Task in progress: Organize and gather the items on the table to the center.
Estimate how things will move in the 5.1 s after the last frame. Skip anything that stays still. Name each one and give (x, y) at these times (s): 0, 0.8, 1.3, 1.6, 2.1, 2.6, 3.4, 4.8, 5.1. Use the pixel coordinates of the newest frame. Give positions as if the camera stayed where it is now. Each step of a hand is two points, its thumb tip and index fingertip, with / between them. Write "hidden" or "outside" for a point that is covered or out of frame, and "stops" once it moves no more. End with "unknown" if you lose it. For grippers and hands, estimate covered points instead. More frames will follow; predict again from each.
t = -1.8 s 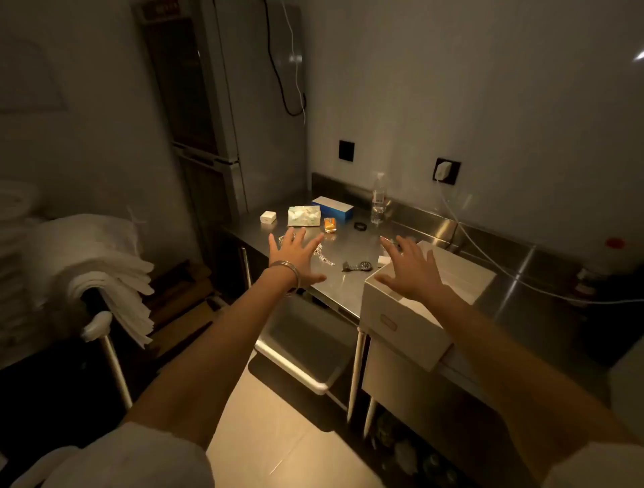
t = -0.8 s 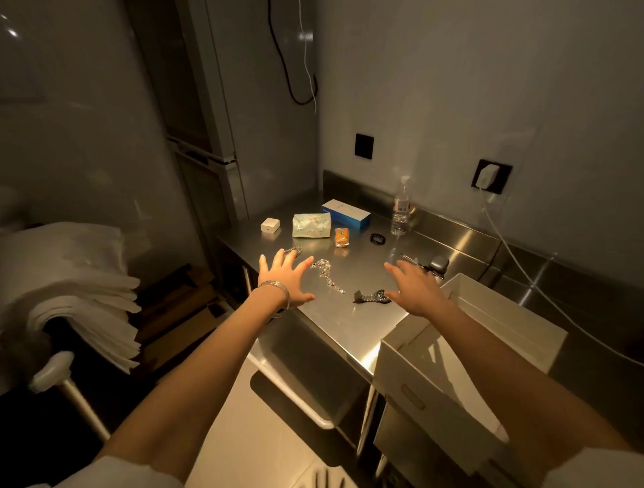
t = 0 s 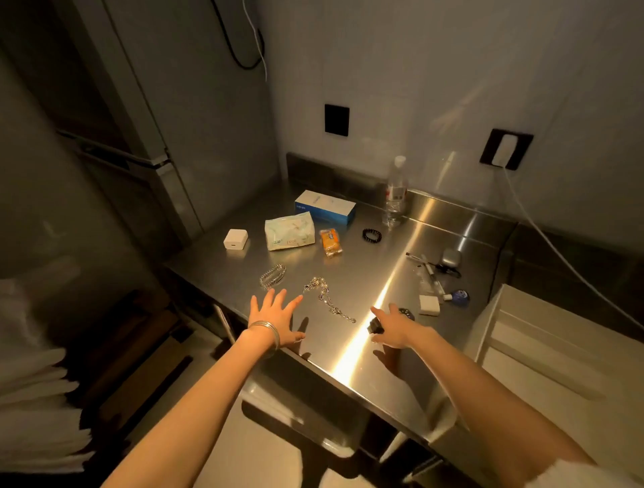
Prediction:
white square charger: (235, 238) (235, 238) (235, 238) (235, 238) (235, 238) (233, 230) (271, 246) (313, 257) (313, 257)
pale green tissue pack: (290, 231) (290, 231) (290, 231) (290, 231) (290, 231) (290, 231) (313, 225) (321, 221) (321, 221)
orange snack packet: (331, 241) (331, 241) (331, 241) (331, 241) (331, 241) (331, 241) (331, 241) (347, 246) (343, 244)
silver chain necklace: (326, 296) (326, 296) (308, 285) (327, 287) (331, 271) stops
silver link bracelet: (273, 276) (273, 276) (274, 276) (275, 277) (334, 271) (330, 276) (322, 285) stops
small metal link band: (375, 326) hidden hidden hidden (343, 276) hidden hidden (344, 276) (344, 276)
left hand: (305, 332)/(301, 292) (292, 300)/(297, 269) (282, 289)/(290, 258) (267, 286)/(281, 265) (316, 278)/(334, 267) (247, 241)/(257, 223) (262, 247)/(273, 232) (347, 216)/(352, 210) (381, 204)/(379, 181)
right hand: (373, 336)/(372, 306) (331, 304)/(339, 284) (314, 285)/(307, 271) (327, 282)/(321, 275) (352, 278)/(350, 268) (299, 253)/(297, 241) (313, 231)/(310, 224) (364, 240)/(368, 245) (375, 243)/(375, 239)

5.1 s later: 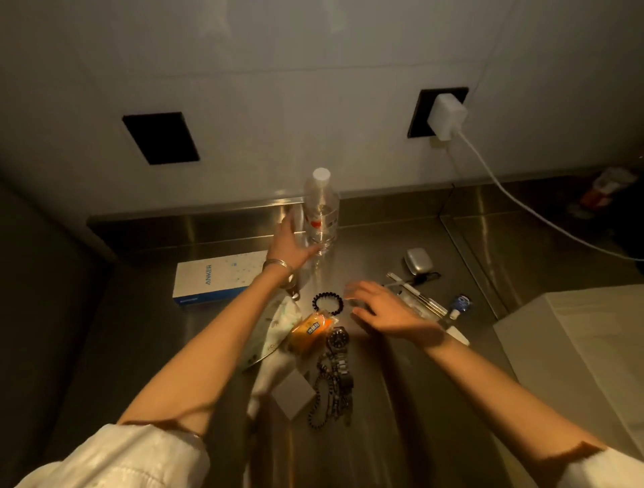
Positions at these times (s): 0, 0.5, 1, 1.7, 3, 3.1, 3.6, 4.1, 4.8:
clear water bottle: (321, 211) (319, 227) (306, 256) stops
black pen: (416, 280) (416, 280) (406, 286) (361, 324) (376, 345) stops
white pen: (420, 297) (408, 290) (397, 283) (364, 339) (363, 357) stops
clear plastic packet: (414, 307) (410, 306) (406, 305) (371, 359) (362, 386) stops
blue correction tape: (460, 305) (460, 305) (460, 305) (460, 305) (441, 321) (445, 311) (395, 329) stops
silver earbud case: (418, 262) (418, 262) (418, 262) (418, 262) (418, 262) (418, 262) (420, 260) (371, 299) (367, 312)
left hand: (324, 246)/(293, 210) (337, 231)/(313, 205) (322, 279)/(284, 228) (338, 352)/(336, 322) (344, 378)/(344, 345) (352, 379)/(351, 347) (375, 383)/(368, 353) (370, 389)/(356, 363) (445, 451)/(431, 412)
right hand: (352, 306)/(342, 295) (405, 303)/(390, 286) (409, 316)/(402, 289) (381, 356)/(369, 330) (435, 338)/(428, 302) (445, 327)/(439, 297) (424, 285)/(412, 265) (394, 318)/(375, 297) (477, 403)/(443, 374)

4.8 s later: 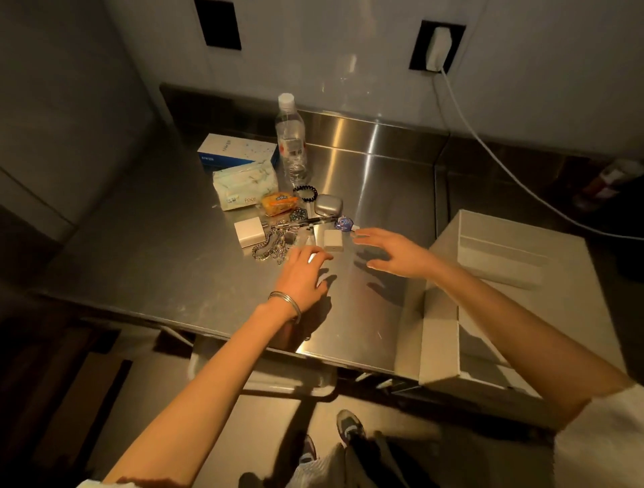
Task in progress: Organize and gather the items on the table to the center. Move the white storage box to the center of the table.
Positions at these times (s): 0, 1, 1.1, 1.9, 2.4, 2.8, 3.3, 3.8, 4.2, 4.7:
white storage box: (518, 307) (518, 307) (518, 307) (518, 307) (516, 308) (517, 314) (434, 361) (294, 395) (183, 332) (102, 283)
left hand: (325, 279)/(328, 255) (517, 362)/(501, 336) (558, 365)/(523, 342) (623, 346)/(589, 323) (595, 352)/(579, 334) (591, 362)/(572, 342) (501, 434)/(480, 415) (350, 472)/(319, 453) (219, 384)/(191, 367) (124, 363)/(106, 337)
right hand: (365, 262)/(351, 237) (513, 333)/(483, 316) (536, 340)/(506, 320) (616, 327)/(580, 313) (591, 315)/(574, 305) (594, 332)/(568, 310) (517, 393)/(494, 368) (373, 422)/(356, 406) (247, 352)/(226, 332) (158, 306)/(143, 289)

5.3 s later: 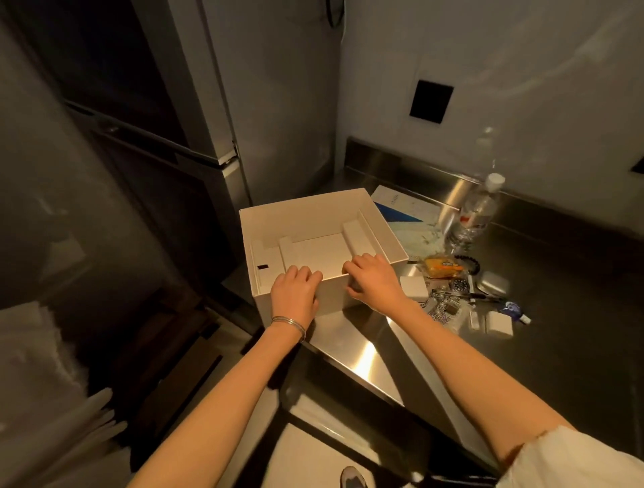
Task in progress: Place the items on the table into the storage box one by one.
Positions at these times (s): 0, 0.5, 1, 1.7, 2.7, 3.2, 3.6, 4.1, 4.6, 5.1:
white square charger: (414, 288) (414, 288) (421, 269) (313, 242) stops
silver earbud case: (493, 284) (493, 284) (493, 284) hidden (485, 281) (479, 285) (464, 258) (362, 208) (338, 234) (336, 239)
left hand: (307, 311)/(311, 291) (320, 298)/(322, 279) (318, 295)/(315, 280) (309, 282)/(301, 282) (308, 289)/(301, 281) (309, 289)/(302, 278) (328, 292)/(328, 276) (335, 285)/(328, 278) (335, 277)/(328, 276) (335, 278)/(328, 276)
right hand: (349, 287)/(348, 273) (426, 301)/(425, 284) (418, 284)/(420, 255) (314, 254)/(314, 242) (484, 291)/(478, 275) (476, 301)/(478, 277) (461, 273)/(465, 243) (364, 222)/(359, 192) (339, 238)/(336, 232) (335, 244)/(328, 233)

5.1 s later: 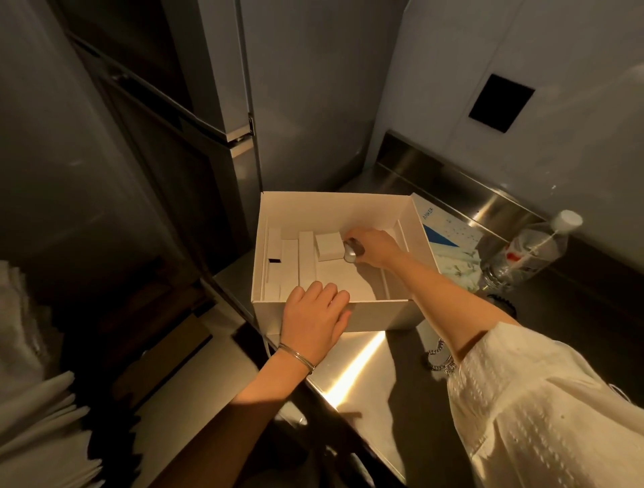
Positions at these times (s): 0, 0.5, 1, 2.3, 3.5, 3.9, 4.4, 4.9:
white square charger: (329, 246) (329, 246) hidden (291, 270) (291, 261) stops
black pen: hidden hidden hidden hidden hidden (481, 343) (512, 317) (371, 254)
silver earbud case: (352, 250) (333, 228) (288, 241) stops
left hand: (344, 306)/(336, 302) (306, 312)/(298, 306) (304, 311)/(298, 307) (280, 321)/(294, 298) (344, 307)/(333, 306) (353, 310)/(337, 307) (332, 314)/(330, 306) (332, 303)/(326, 295)
right hand: (351, 255)/(345, 241) (331, 241)/(326, 213) (286, 254)/(281, 231) (295, 285)/(285, 255) (425, 253)/(422, 242) (491, 361)/(489, 344) (502, 318)/(503, 308) (365, 251)/(369, 227)

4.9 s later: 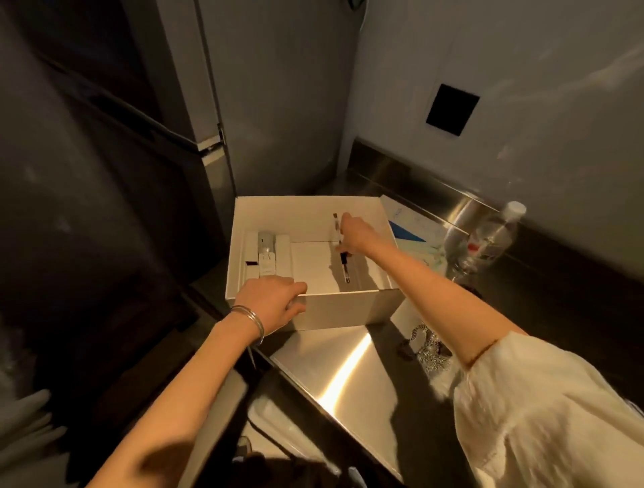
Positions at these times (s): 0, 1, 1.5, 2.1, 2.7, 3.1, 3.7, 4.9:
black pen: (342, 252) (353, 269) stops
white pen: (457, 337) (457, 337) (461, 339) (362, 262) (346, 273) (346, 266) stops
small metal link band: (446, 347) (446, 347) (446, 347) hidden hidden hidden (432, 343) (358, 224)
left hand: (306, 297)/(300, 291) (298, 307)/(293, 301) (303, 304)/(296, 297) (301, 304)/(294, 304) (298, 300)/(290, 304) (296, 307)/(289, 304) (304, 298)/(296, 296) (303, 300)/(293, 302)
right hand: (336, 249)/(339, 227) (435, 269)/(434, 273) (455, 336)/(466, 339) (345, 243)/(349, 239) (342, 253)/(345, 250) (337, 249)/(341, 243) (431, 349)/(425, 341) (361, 234)/(358, 215)

